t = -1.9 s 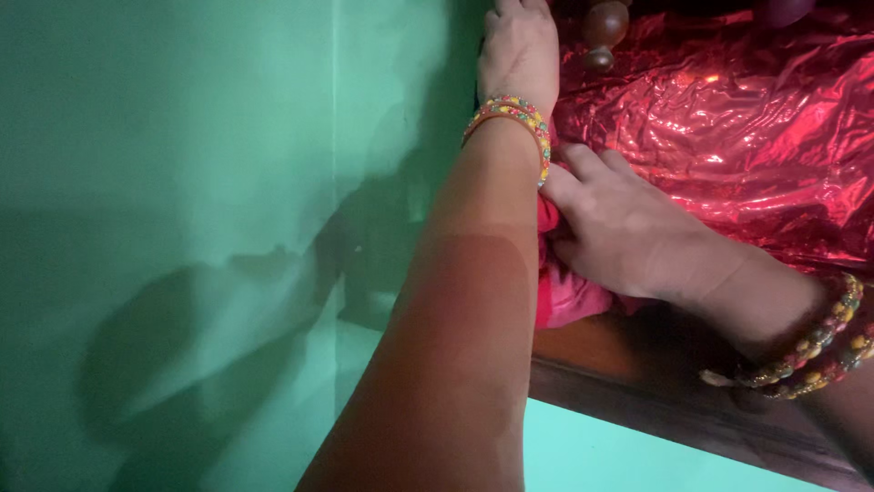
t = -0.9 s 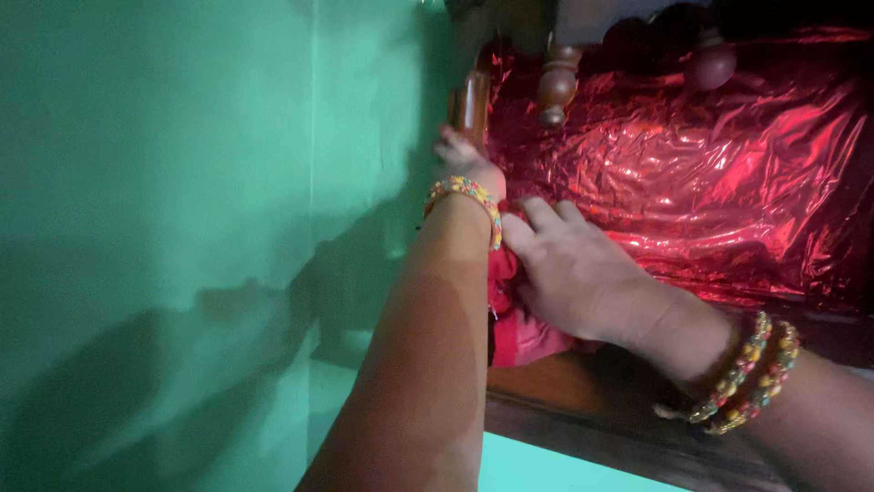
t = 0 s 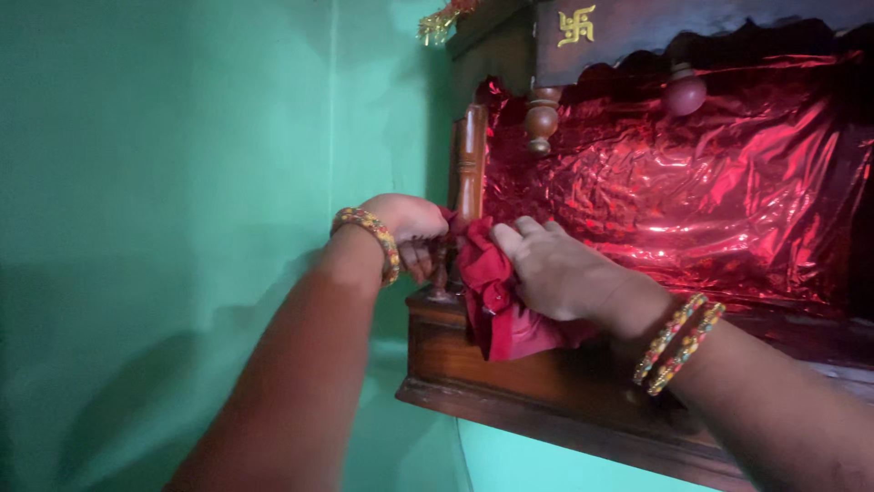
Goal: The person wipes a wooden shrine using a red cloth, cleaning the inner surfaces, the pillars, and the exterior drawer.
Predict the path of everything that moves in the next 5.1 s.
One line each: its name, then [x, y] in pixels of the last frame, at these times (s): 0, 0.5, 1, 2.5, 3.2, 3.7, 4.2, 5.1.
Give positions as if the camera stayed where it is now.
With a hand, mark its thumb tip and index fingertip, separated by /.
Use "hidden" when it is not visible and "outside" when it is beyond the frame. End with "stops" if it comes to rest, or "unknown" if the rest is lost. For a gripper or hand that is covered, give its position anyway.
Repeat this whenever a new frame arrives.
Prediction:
red cloth: [498, 294] [495, 295] [438, 355] [486, 371] [481, 362] [491, 373] [481, 374] [494, 398]
left hand: [446, 233]/[444, 258] [443, 223]/[445, 225] [419, 231]/[409, 227] [472, 287]/[485, 286] [420, 277]/[405, 264] [462, 298]/[465, 291] [454, 296]/[437, 297] [468, 372]/[468, 350]
right hand: [521, 292]/[501, 228] [518, 292]/[499, 232] [482, 388]/[446, 337] [525, 377]/[501, 332] [527, 384]/[504, 334] [527, 383]/[501, 328] [522, 385]/[497, 334] [517, 387]/[490, 317]

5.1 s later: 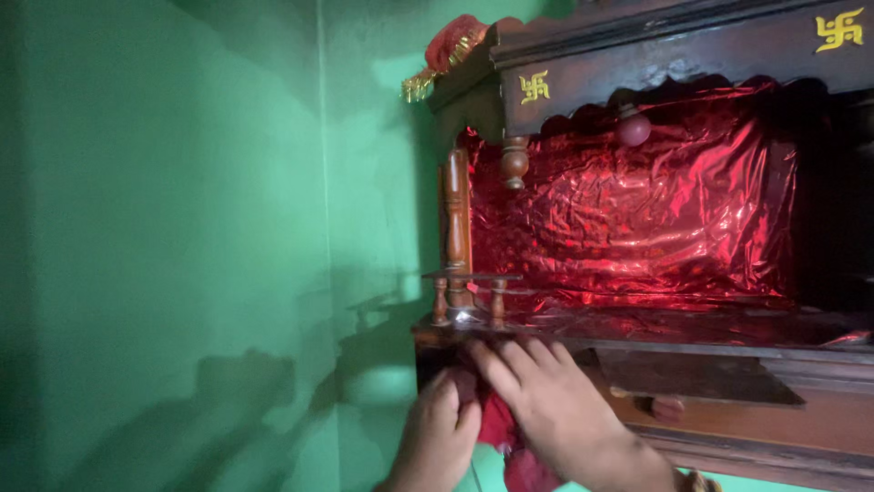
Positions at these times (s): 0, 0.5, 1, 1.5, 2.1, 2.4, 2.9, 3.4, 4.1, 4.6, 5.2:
red cloth: [497, 424] [471, 386] [479, 413] [501, 411] [495, 420] [492, 455] [719, 344] [760, 292] [638, 313] [547, 317] [684, 297]
left hand: [471, 400]/[469, 380] [432, 346]/[439, 318] [430, 355]/[436, 336] [451, 348]/[440, 319] [448, 346]/[431, 318] [442, 348]/[424, 320] [635, 333]/[702, 343] [682, 242]/[716, 243] [500, 308]/[481, 299] [513, 326]/[494, 332] [506, 321]/[490, 328]
right hand: [517, 412]/[486, 349] [506, 385]/[486, 332] [465, 362]/[461, 342] [515, 353]/[517, 332] [509, 403]/[495, 364] [515, 453]/[493, 399] [719, 323]/[701, 249] [765, 334]/[724, 253] [645, 322]/[619, 301] [553, 327]/[518, 289] [661, 289]/[625, 279]

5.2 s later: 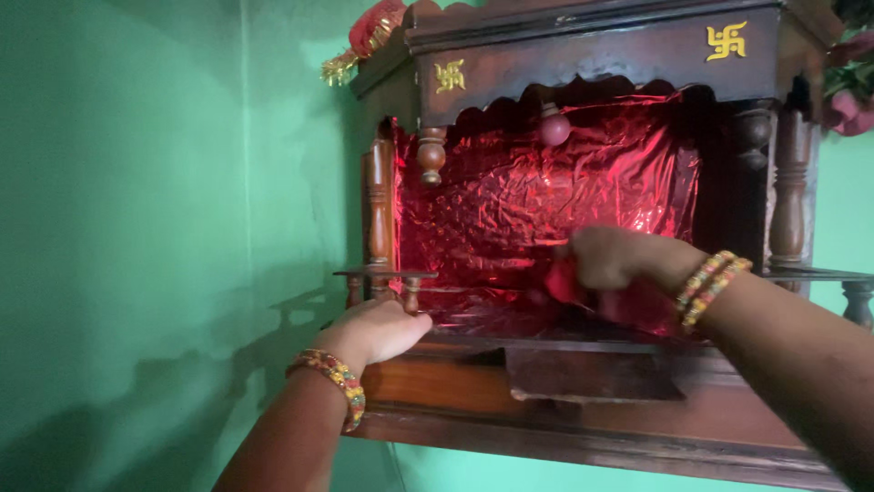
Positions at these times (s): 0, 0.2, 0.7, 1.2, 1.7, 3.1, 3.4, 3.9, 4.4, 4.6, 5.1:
red cloth: [601, 294] [484, 303] [575, 305] [491, 325] [649, 313] [706, 337] [739, 242] [616, 275] [608, 311] [667, 310] [585, 319]
left hand: [424, 319]/[411, 325] [434, 316]/[412, 309] [434, 325]/[408, 324] [430, 327]/[407, 322] [433, 322]/[407, 313] [426, 314]/[394, 311] [516, 281]/[495, 283] [527, 305]/[501, 292] [521, 313]/[503, 312] stops
right hand: [580, 286]/[548, 275] [492, 309]/[465, 278] [571, 307]/[574, 312] [475, 330]/[448, 311] [628, 308]/[619, 309] [699, 332]/[656, 297] [768, 244]/[723, 173] [636, 253]/[587, 218] [565, 312]/[560, 322] [643, 321]/[650, 321] [563, 317]/[550, 312]

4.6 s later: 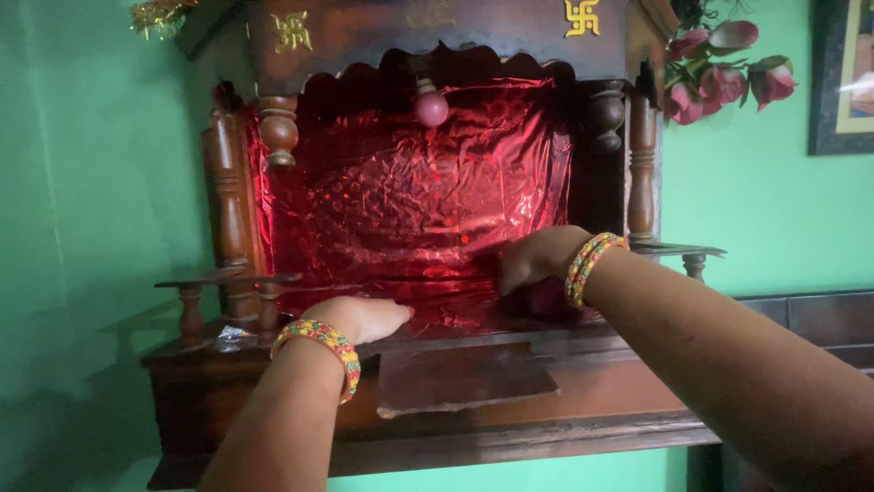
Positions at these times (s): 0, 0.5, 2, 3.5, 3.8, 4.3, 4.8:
red cloth: [539, 294] [467, 313] [871, 382] [849, 348] outside [857, 261] [789, 242]
left hand: [407, 312]/[389, 311] [406, 314]/[390, 312] [420, 296]/[408, 284] [799, 424]/[802, 422] [870, 341]/outside [669, 258]/[655, 247] [615, 282]/[582, 226]
right hand: [520, 307]/[527, 305] [445, 315]/[433, 309] [855, 326]/[797, 268] outside/[848, 175] outside/[825, 274] [857, 220]/[843, 150] [657, 260]/[629, 245]

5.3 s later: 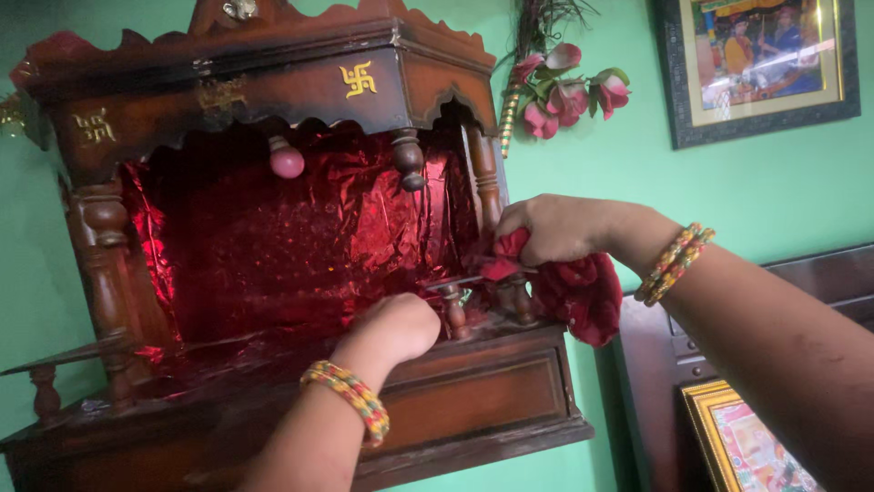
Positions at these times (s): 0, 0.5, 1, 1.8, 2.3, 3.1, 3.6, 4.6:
red cloth: [560, 280] [552, 270] [593, 331] [615, 336] [603, 334] [581, 405] [556, 405] [538, 425]
left hand: [425, 314]/[421, 318] [451, 328]/[456, 349] [446, 335]/[460, 339] [472, 333]/[467, 340] [468, 316]/[466, 324] [463, 321]/[455, 325] [473, 320]/[473, 330] [455, 326]/[456, 335]
right hand: [524, 268]/[495, 252] [528, 257]/[504, 244] [562, 298]/[540, 290] [578, 308]/[551, 300] [553, 270]/[532, 247] [517, 334]/[514, 325] [511, 337]/[496, 332] [506, 360]/[464, 331]

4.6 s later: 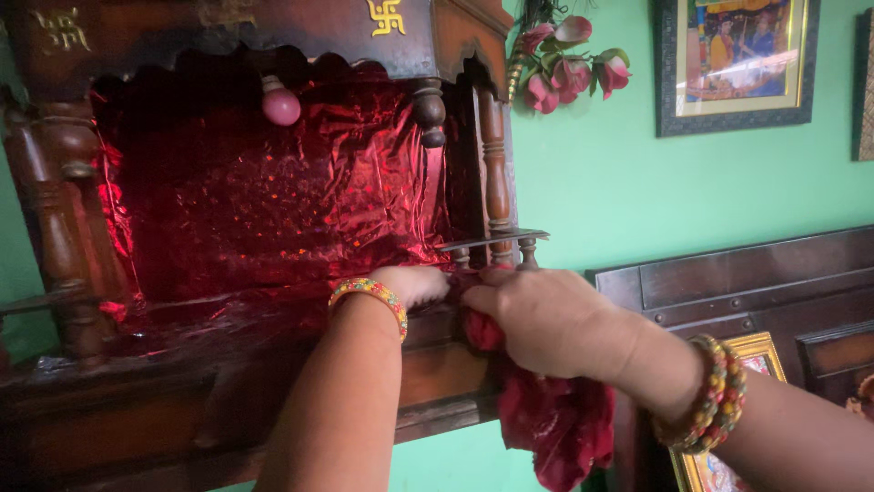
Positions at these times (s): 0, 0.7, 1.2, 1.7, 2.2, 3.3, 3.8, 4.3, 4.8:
red cloth: [549, 394] [592, 372] [613, 322] [601, 310] [646, 354] [559, 371] [546, 391] [548, 396] [547, 389]
left hand: [441, 294]/[440, 303] [448, 293]/[442, 306] [476, 291]/[464, 300] [470, 288]/[451, 305] [464, 291]/[455, 301] [451, 284]/[443, 301] [444, 292]/[444, 300] [443, 293]/[443, 300] [441, 281]/[431, 277]
right hand: [520, 328]/[472, 297] [585, 331]/[518, 295] [585, 282]/[553, 254] [561, 273]/[528, 280] [606, 303]/[567, 286] [531, 299]/[526, 294] [531, 323]/[518, 293] [532, 304]/[518, 261] [527, 302]/[522, 274]

